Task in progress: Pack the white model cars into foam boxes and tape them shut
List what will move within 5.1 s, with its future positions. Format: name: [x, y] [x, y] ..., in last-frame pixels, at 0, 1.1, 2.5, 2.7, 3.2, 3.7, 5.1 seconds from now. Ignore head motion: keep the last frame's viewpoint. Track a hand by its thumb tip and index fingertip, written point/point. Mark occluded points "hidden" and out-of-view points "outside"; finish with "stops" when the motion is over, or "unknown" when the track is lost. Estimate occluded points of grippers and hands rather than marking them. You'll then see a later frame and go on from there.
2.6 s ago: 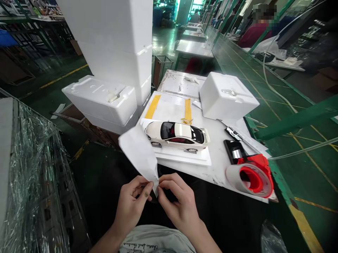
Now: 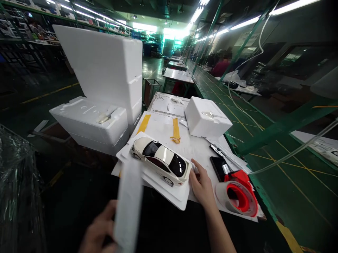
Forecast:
white sticker backing sheet: [129, 204] hidden [158, 221] [155, 213] [143, 223] [141, 212] [137, 227]
flat white foam base: [156, 174] [161, 183] [156, 172] stops
right hand: [190, 169]/[191, 160] [137, 219]/[140, 220] [146, 231]/[151, 233] [151, 214]/[151, 214] [147, 219]/[138, 219] [146, 215]/[143, 221] [155, 164]/[156, 168]

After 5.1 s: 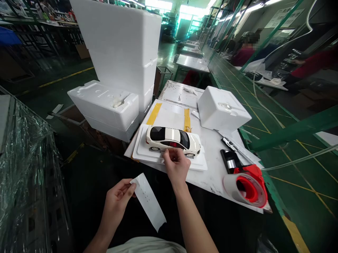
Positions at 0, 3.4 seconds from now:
white foam box cover: [105, 105] [182, 136]
left hand: [137, 183]/[139, 183] [137, 155]/[132, 141]
right hand: [166, 150]/[167, 153] [217, 162]/[211, 159]

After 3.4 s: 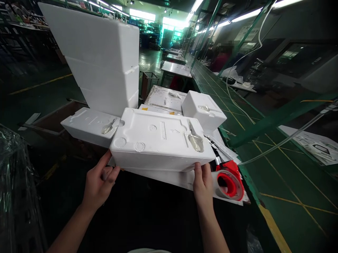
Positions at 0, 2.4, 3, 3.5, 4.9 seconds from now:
white foam box cover: [161, 141] [162, 133] stops
red tape dispenser: [229, 181] [229, 181] [229, 181] [227, 193] [209, 212]
left hand: [118, 164]/[114, 149] [126, 184]/[140, 182] unknown
right hand: [198, 162]/[194, 160] [233, 168]/[221, 156] [233, 155]/[237, 152] [231, 196]/[235, 173] [220, 228]/[201, 213]

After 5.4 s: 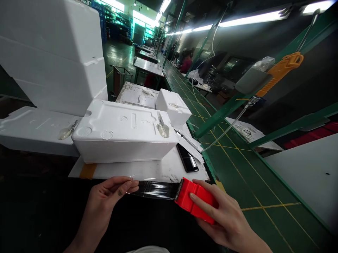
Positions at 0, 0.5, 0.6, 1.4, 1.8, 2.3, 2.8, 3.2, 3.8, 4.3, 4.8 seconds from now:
red tape dispenser: [196, 200] [185, 208] [182, 211] [202, 166] [193, 167] stops
clear tape strip: [154, 190] [138, 193] [136, 195] [144, 209] [150, 222] [131, 192] [128, 187] [130, 180] [130, 173] [130, 163] [130, 160]
left hand: [130, 179]/[129, 176] [103, 179]/[103, 176] [102, 181]/[101, 177] unknown
right hand: [201, 212]/[187, 199] [193, 222]/[177, 211] [192, 220]/[175, 209] [199, 159]/[200, 150] [166, 203]/[158, 183] [142, 206]/[143, 200] [144, 196]/[144, 193] [148, 181]/[148, 180] [147, 170]/[147, 171] [147, 161]/[153, 162] [148, 159]/[154, 167]

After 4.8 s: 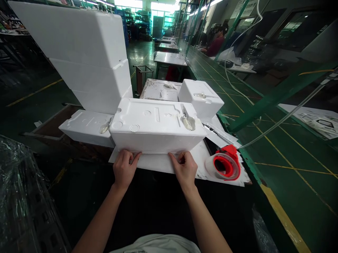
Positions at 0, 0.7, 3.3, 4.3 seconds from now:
white foam box cover: [157, 126] [157, 126] [162, 138] [177, 124]
red tape dispenser: [224, 164] [224, 164] [224, 164] [202, 181]
left hand: [139, 152]/[131, 162] [134, 157]/[135, 152] unknown
right hand: [173, 153]/[179, 160] [176, 155]/[172, 152] [209, 148]/[213, 136] [204, 191]/[203, 172]

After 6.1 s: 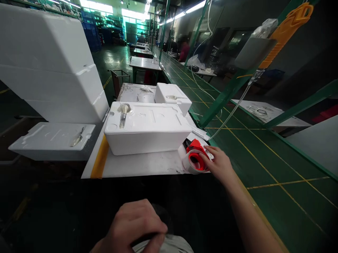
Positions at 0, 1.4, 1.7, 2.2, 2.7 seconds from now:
clear tape strip: hidden [146, 177] [147, 171] [146, 160] [146, 152]
right hand: [198, 152]/[198, 150] [163, 176]/[164, 175] [163, 173]/[163, 171] [161, 156]/[162, 156] [162, 151]/[165, 153]

